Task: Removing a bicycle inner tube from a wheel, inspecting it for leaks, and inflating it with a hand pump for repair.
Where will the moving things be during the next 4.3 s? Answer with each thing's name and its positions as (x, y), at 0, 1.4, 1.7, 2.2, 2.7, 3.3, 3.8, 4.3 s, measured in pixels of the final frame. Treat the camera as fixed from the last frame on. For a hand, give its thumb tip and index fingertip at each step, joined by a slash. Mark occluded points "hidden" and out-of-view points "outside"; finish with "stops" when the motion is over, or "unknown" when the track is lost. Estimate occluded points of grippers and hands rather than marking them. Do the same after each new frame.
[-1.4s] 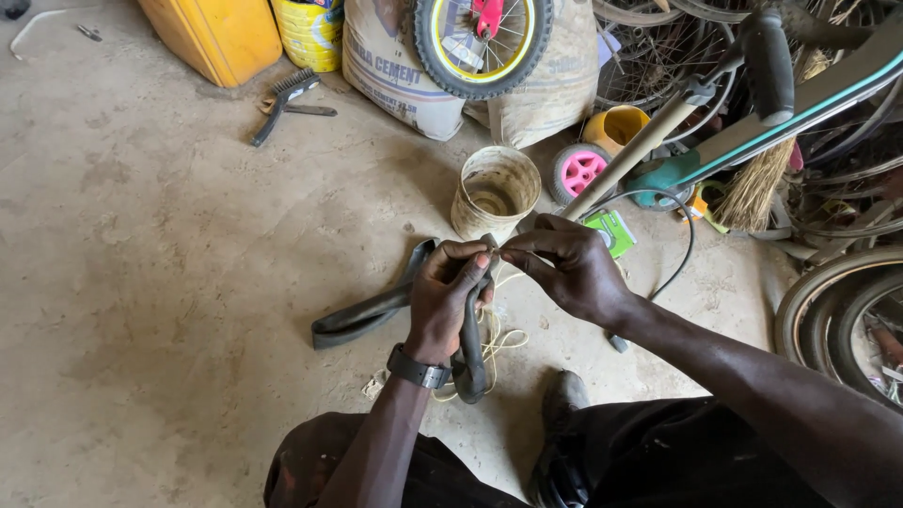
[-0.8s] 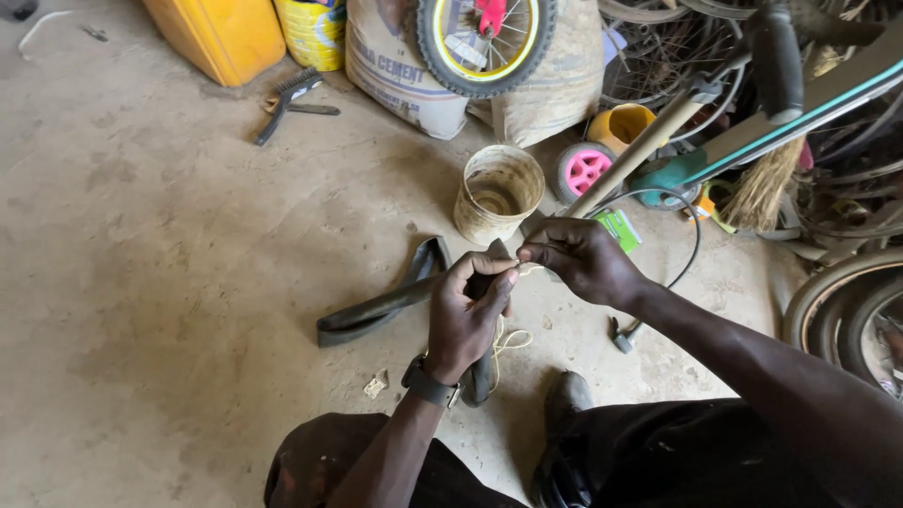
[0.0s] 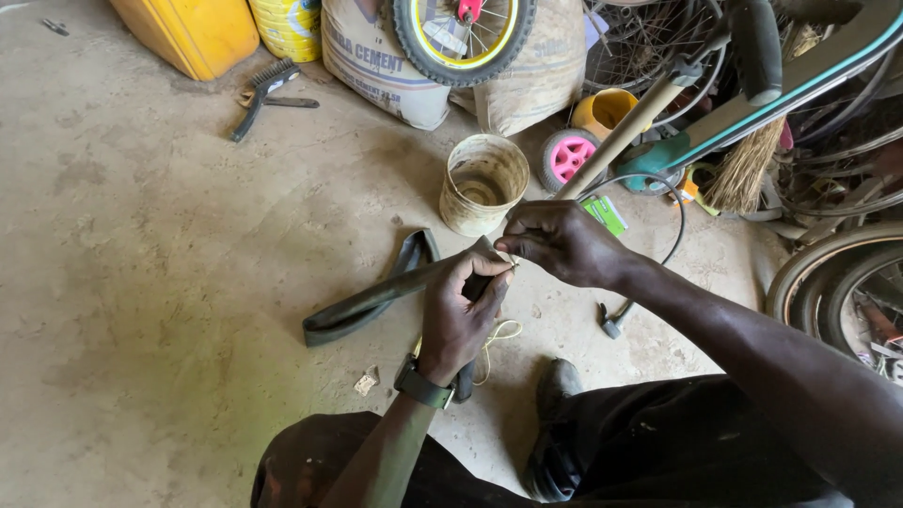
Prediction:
black rubber inner tube: (409, 284) (386, 283) (398, 289) (393, 286) (396, 292) (398, 283) (388, 290) (425, 280)
left hand: (509, 275)/(506, 272) (484, 264)/(479, 261) (506, 273)/(502, 273) (487, 262)/(484, 260) (494, 268)/(493, 263) (500, 275)/(494, 272) (476, 265)/(472, 262) (500, 273)/(503, 283)
right hand: (499, 248)/(505, 251) (499, 269)/(493, 268) (507, 253)/(501, 254) (510, 251)/(497, 249) (509, 252)/(499, 250) (497, 257)/(496, 260) (499, 267)/(494, 268) (496, 269)/(491, 260)

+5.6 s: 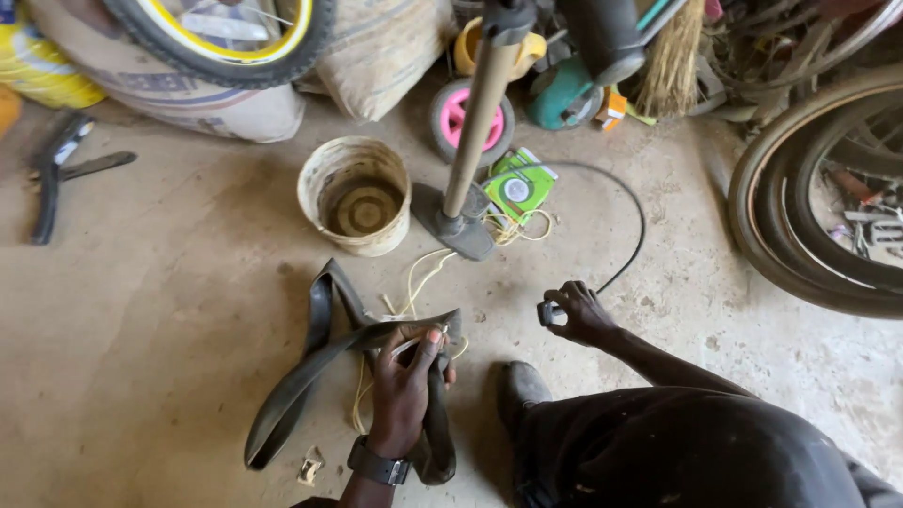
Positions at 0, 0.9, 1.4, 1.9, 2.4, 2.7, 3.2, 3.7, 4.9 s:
black rubber inner tube: (370, 336) (254, 443) (264, 429) (284, 398) (301, 401) (301, 380) (316, 276) hidden hidden
floor pump with hose: (480, 120) (415, 193) (407, 202) (417, 192) (436, 176) (480, 122) (471, 91) hidden hidden
left hand: (436, 331)/(439, 337) (351, 399)/(363, 392) (366, 399)/(373, 388) (368, 381)/(369, 372) (355, 362)/(394, 401) (353, 354)/(381, 386) (345, 337)/(380, 360) unknown
right hand: (550, 327)/(545, 299) (397, 374)/(383, 328) (389, 396)/(370, 341) (391, 393)/(383, 356) (388, 418)/(361, 381) (522, 270)/(496, 253) (471, 128)/(469, 117) unknown

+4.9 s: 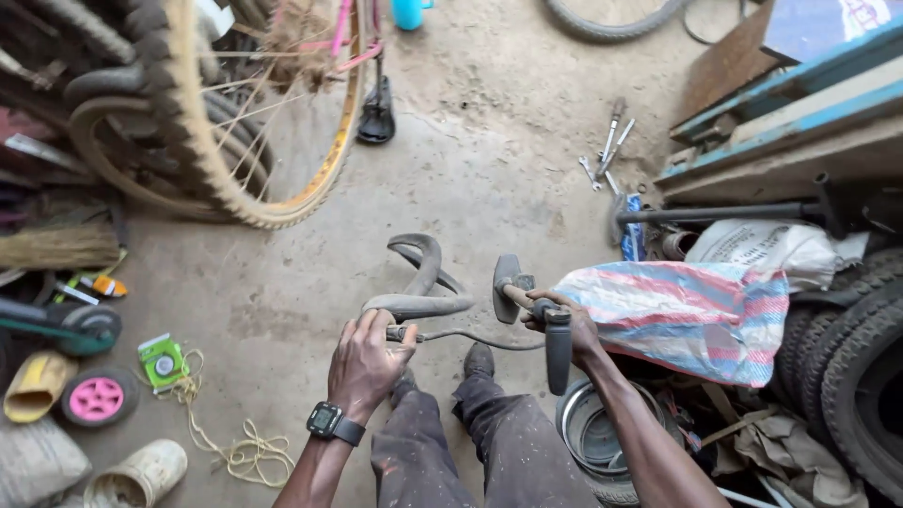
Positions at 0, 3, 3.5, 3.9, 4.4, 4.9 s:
black rubber inner tube: (416, 289) (479, 175) (482, 171) (467, 162) (479, 166) (497, 176)
floor pump with hose: (531, 301) (537, 208) (547, 233) (553, 227) (556, 207) (548, 235)
left hand: (414, 330)/(389, 332) (493, 206)/(486, 215) (502, 211)/(494, 210) (477, 214)/(433, 165) (487, 216)/(453, 160) (501, 214)/(464, 158)
right hand: (540, 306)/(531, 293) (549, 205)/(553, 197) (549, 261)/(555, 258) (568, 271)/(573, 271) (573, 273)/(584, 268) (554, 260)/(557, 260)

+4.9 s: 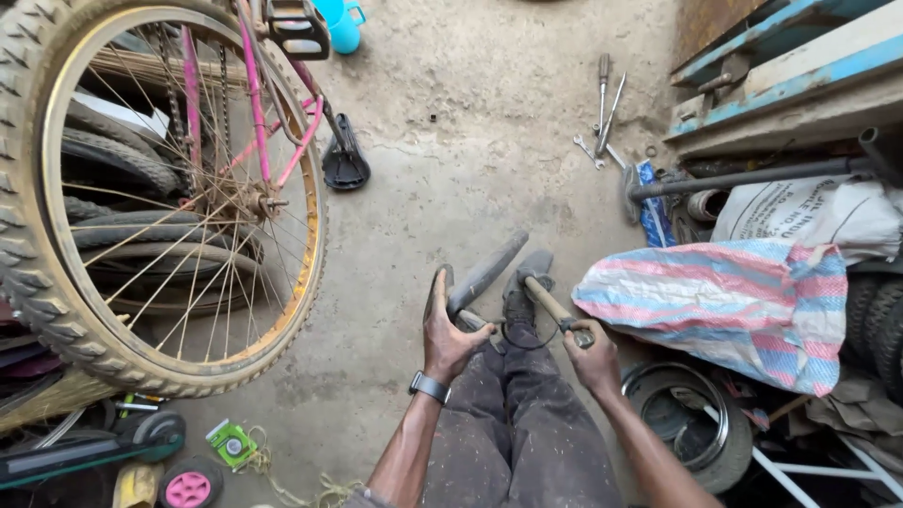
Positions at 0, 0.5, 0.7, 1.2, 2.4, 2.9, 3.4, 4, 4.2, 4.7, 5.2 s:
black rubber inner tube: (480, 278) (468, 262) (477, 265) (491, 273) (509, 281) (514, 281) (510, 284) (489, 272) (484, 264) (469, 258) (447, 256)
left hand: (494, 326)/(439, 263) (493, 333)/(462, 285) (495, 333)/(470, 301) (507, 322)/(478, 305) (504, 319)/(499, 325) (515, 319)/(512, 327) (522, 332)/(514, 317) (497, 308)/(491, 297) (483, 296)/(478, 295) (451, 269)/(441, 283) (414, 289)/(410, 265)
right hand: (565, 334)/(569, 329) (574, 348)/(579, 341) (559, 331)/(580, 313) (515, 317)/(511, 301) (534, 315)/(521, 317) (539, 319)/(529, 314) (522, 342)/(522, 314) (577, 376)/(588, 333) (588, 384)/(597, 357) (592, 421)/(600, 365) (555, 349)/(567, 318)

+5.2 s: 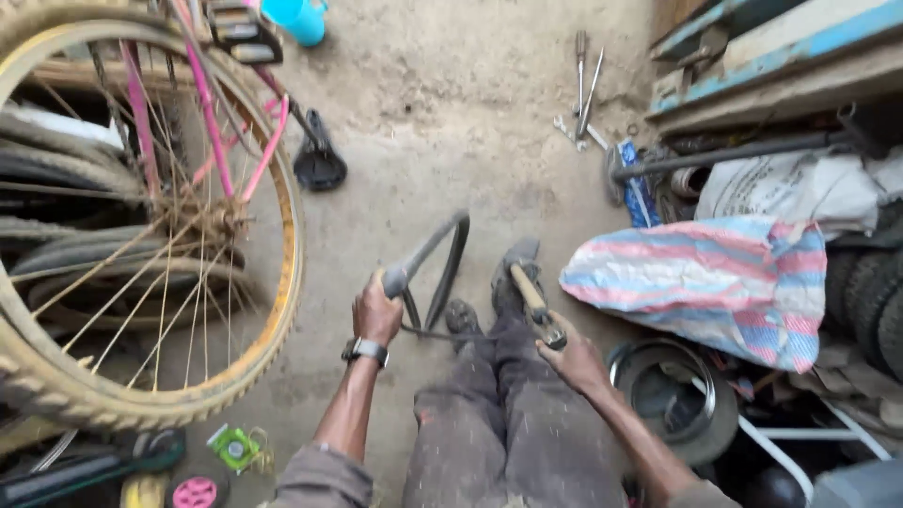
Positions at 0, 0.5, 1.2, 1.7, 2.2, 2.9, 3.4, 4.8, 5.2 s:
black rubber inner tube: (423, 257) (444, 271) (473, 276) (466, 285) (470, 279) (468, 280) (460, 280) (449, 290) (446, 290)
left hand: (392, 295)/(385, 270) (429, 301)/(426, 304) (488, 306)/(473, 305) (481, 310)/(474, 317) (482, 316)/(475, 319) (489, 331)/(462, 298) (459, 322)/(452, 331) (469, 334)/(465, 334) (470, 334)/(464, 332)
right hand: (538, 345)/(549, 312) (555, 337)/(560, 314) (482, 327)/(487, 302) (476, 325)/(480, 296) (493, 328)/(484, 301) (490, 331)/(495, 304) (490, 327)/(498, 303) (495, 335)/(496, 322) (471, 346)/(470, 339)

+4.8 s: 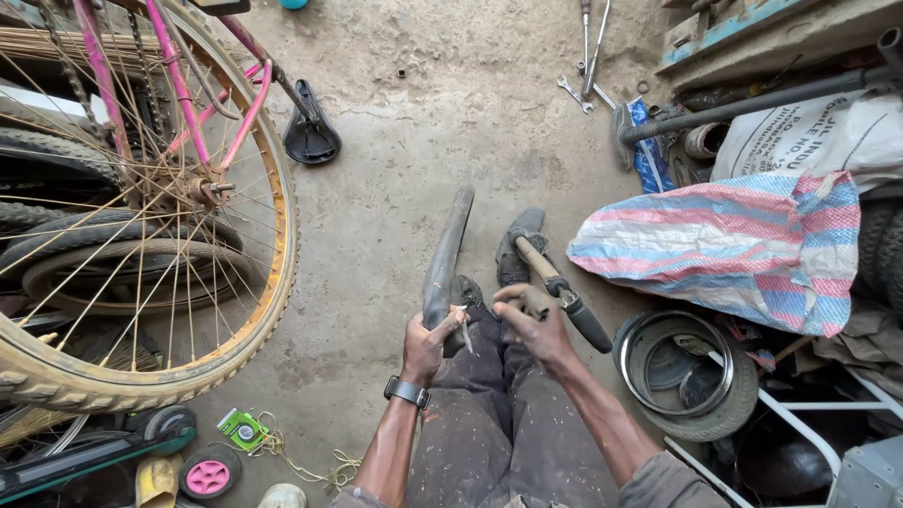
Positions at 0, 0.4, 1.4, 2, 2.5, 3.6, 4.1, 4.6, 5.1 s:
left hand: (467, 307)/(463, 308) (468, 308)/(462, 306) (466, 324)/(462, 319) (462, 317)/(459, 311) (472, 315)/(469, 310) (475, 315)/(472, 309) (476, 311)/(472, 309) (482, 318)/(475, 314) (478, 319)/(472, 313)
right hand: (493, 306)/(495, 294) (470, 321)/(469, 313) (501, 298)/(487, 276) (479, 320)/(473, 318) (477, 297)/(471, 294) (478, 298)/(472, 299) (468, 316)/(467, 319) (482, 296)/(478, 295) (483, 310)/(481, 310)

